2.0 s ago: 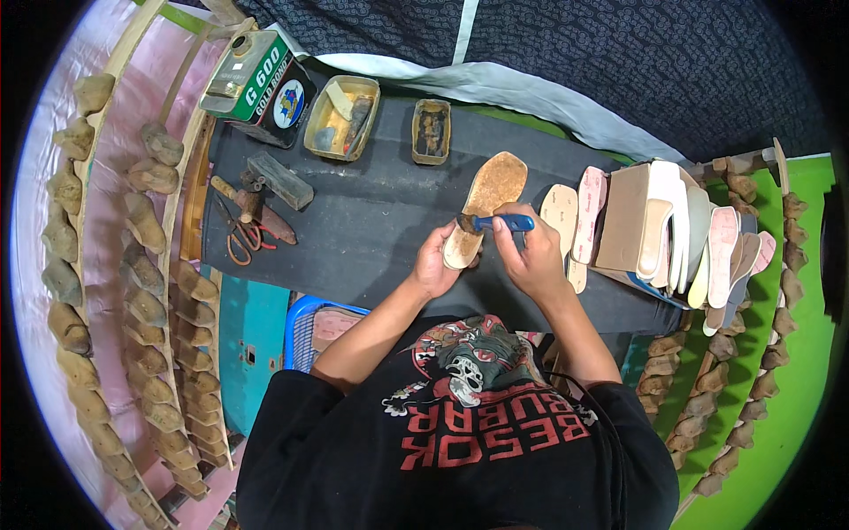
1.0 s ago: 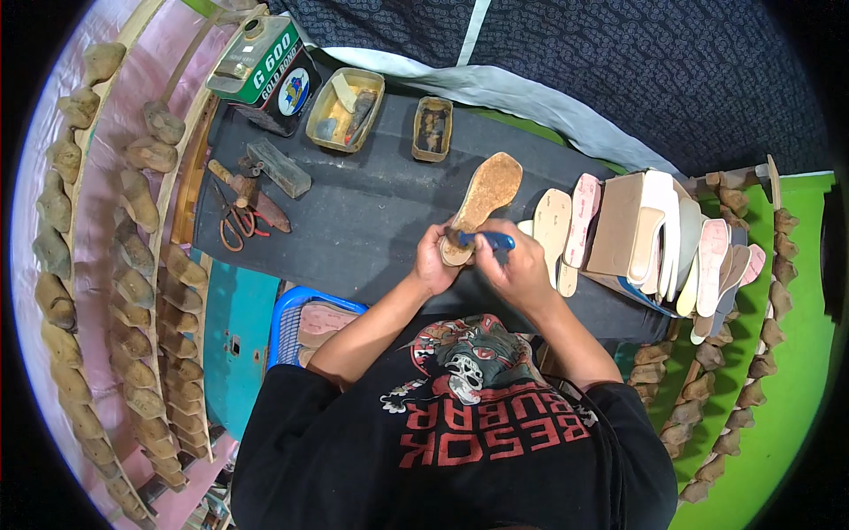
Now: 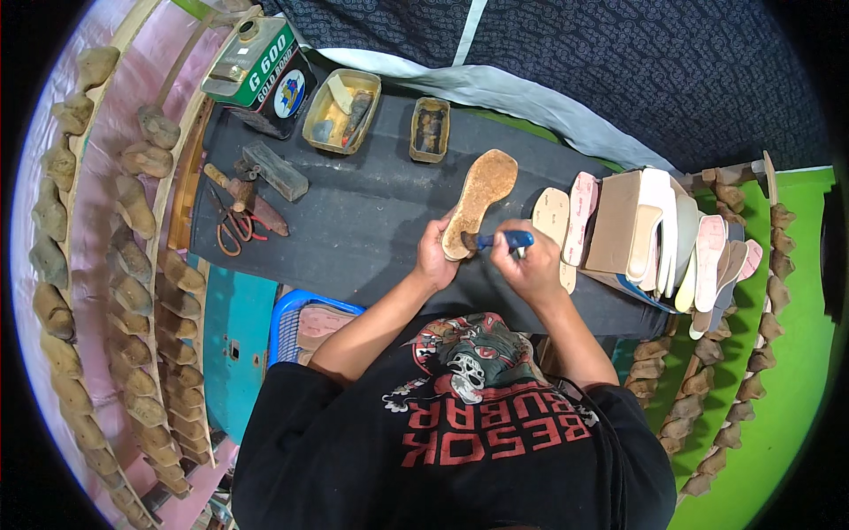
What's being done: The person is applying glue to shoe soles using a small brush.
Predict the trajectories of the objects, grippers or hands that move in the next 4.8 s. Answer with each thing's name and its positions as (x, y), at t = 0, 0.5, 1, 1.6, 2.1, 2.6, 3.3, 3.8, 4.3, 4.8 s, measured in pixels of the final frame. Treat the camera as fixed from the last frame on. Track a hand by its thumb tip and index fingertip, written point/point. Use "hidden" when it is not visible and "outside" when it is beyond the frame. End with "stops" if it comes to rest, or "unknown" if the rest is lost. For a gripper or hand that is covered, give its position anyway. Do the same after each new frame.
blue-handled glue brush: (499, 240) (512, 237) (500, 249) (485, 256) (522, 233) (512, 218) (524, 203) (511, 217) (524, 218) (490, 187)
brown insole with white back: (478, 203) (482, 203) (479, 204) (481, 201) (488, 191) (482, 192) (478, 195) (469, 199) (486, 204) (458, 225)
left hand: (445, 219)/(467, 203) (447, 221)/(471, 205) (443, 216)/(463, 199) (451, 221)/(473, 200) (458, 225)/(482, 209) (454, 218)/(471, 209) (446, 204)/(453, 203) (472, 199)/(485, 210) (469, 193)/(499, 214) (440, 212)/(468, 221)
right hand: (494, 240)/(501, 236) (505, 235)/(514, 232) (497, 245)/(505, 241) (478, 257)/(487, 251) (524, 224)/(526, 227) (518, 206)/(513, 215) (516, 209)/(518, 194) (494, 235)/(501, 218) (505, 238)/(516, 218) (482, 210)/(486, 190)

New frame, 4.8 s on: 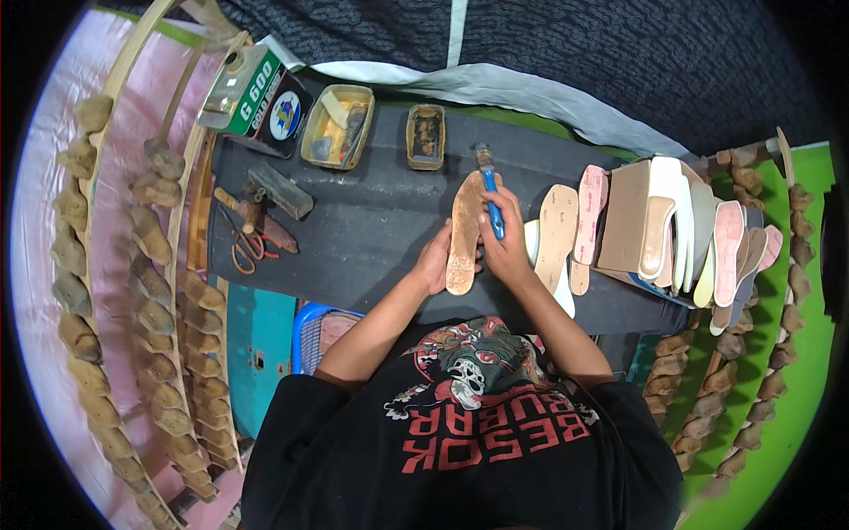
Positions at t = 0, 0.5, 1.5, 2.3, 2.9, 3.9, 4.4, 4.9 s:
blue-handled glue brush: (491, 192) (437, 158) (433, 151) stops
brown insole with white back: (466, 231) (407, 253) (500, 252) (400, 335) (343, 394) (331, 394) (334, 408) hidden
left hand: (447, 219)/(476, 226) (401, 246)/(429, 247) (456, 268)/(480, 268) (409, 347)/(412, 326) (389, 399)/(386, 388) (372, 387)/(371, 382) (386, 377)/(385, 358) (427, 327)/(448, 313)
right hand: (486, 216)/(488, 195) (435, 173)/(441, 155) (498, 241)/(494, 240) (423, 303)/(420, 298) (376, 379)/(375, 380) (372, 388)/(368, 383) (372, 357)/(365, 355) (450, 330)/(439, 311)

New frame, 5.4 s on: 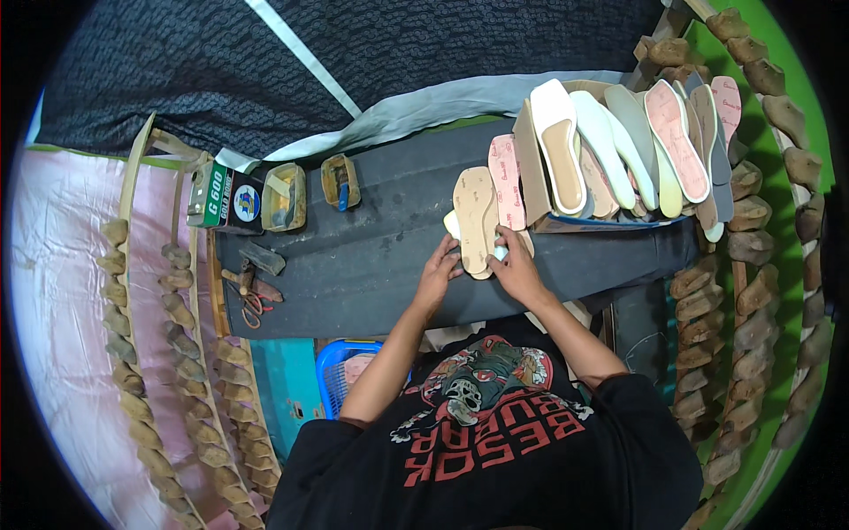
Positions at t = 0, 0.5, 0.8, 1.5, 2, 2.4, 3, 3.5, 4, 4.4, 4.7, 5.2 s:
blue-handled glue brush: (342, 191) (342, 191) (342, 191) (342, 191) (348, 192) (349, 185) (351, 181) (417, 177) (444, 180) (417, 186) (401, 204) (417, 199)
beige printed insole: (475, 220) (478, 216) (471, 209) (380, 251) (375, 250) (376, 245) (375, 246) (401, 243) (432, 243) (416, 244) stops
left hand: (454, 256)/(449, 237) (469, 252)/(463, 229) (463, 243)/(465, 231) (376, 264)/(401, 268) (373, 264)/(397, 267) (373, 263)/(396, 263) (370, 265)/(394, 263) (394, 264)/(421, 267) (417, 266)/(445, 268) (402, 266)/(428, 269) stops
right hand: (491, 260)/(500, 227) (485, 260)/(490, 224) (474, 260)/(474, 232) (372, 225)/(366, 194) (367, 208)/(365, 194) (371, 196)/(370, 182) (375, 186)/(372, 176) (447, 165)/(441, 163) (459, 179)/(457, 172) (436, 185)/(433, 176) (425, 203)/(419, 192) (436, 202)/(432, 193)

